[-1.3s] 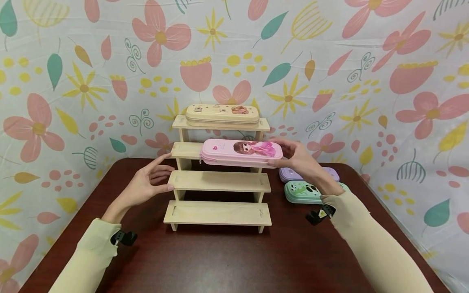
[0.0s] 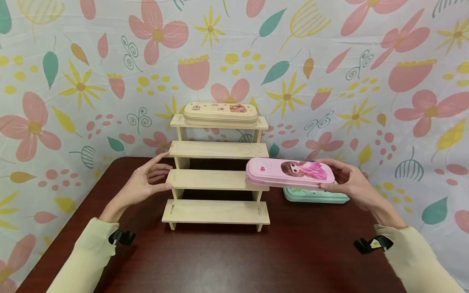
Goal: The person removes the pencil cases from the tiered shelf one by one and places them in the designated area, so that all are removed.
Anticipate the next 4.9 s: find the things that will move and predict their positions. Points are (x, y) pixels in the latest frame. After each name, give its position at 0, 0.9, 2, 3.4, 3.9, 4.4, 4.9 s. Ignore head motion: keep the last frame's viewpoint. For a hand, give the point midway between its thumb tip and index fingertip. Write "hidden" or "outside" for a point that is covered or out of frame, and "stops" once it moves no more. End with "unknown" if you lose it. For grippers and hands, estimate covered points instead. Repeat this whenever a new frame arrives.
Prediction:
pink pencil case with girl picture: (290, 173) (328, 198) (329, 210) (328, 211) stops
right hand: (325, 174) (361, 199) (360, 209) (358, 209) (358, 209) (358, 209) (361, 206)

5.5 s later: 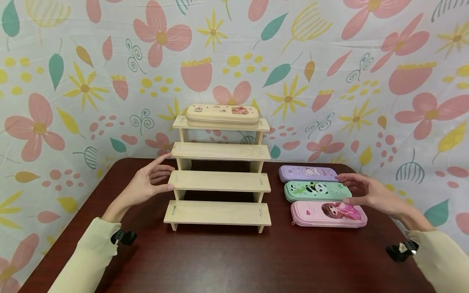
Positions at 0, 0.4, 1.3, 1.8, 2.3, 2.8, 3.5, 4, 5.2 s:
cream pencil case with bear pictures: (223, 114) (223, 114) (223, 114) (223, 114) (222, 113) (222, 114) (223, 114) (224, 115) (233, 121)
right hand: (346, 189) (321, 174) (276, 131) (261, 115) (255, 112) (253, 113) (254, 114) (255, 115) (265, 120)

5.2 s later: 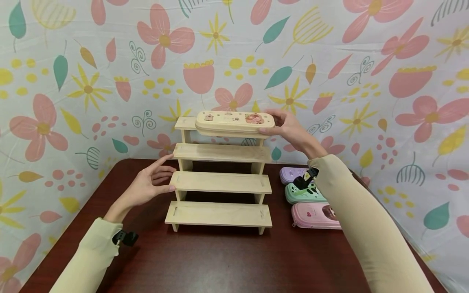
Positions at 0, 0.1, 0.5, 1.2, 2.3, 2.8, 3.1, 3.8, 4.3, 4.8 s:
cream pencil case with bear pictures: (235, 123) (238, 124) (246, 131) (272, 151) (318, 193) (333, 215) (338, 225) (345, 239) stops
right hand: (267, 122) (270, 123) (279, 131) (305, 151) (353, 194) (369, 214) (374, 223) (379, 235) (379, 238) (377, 239)

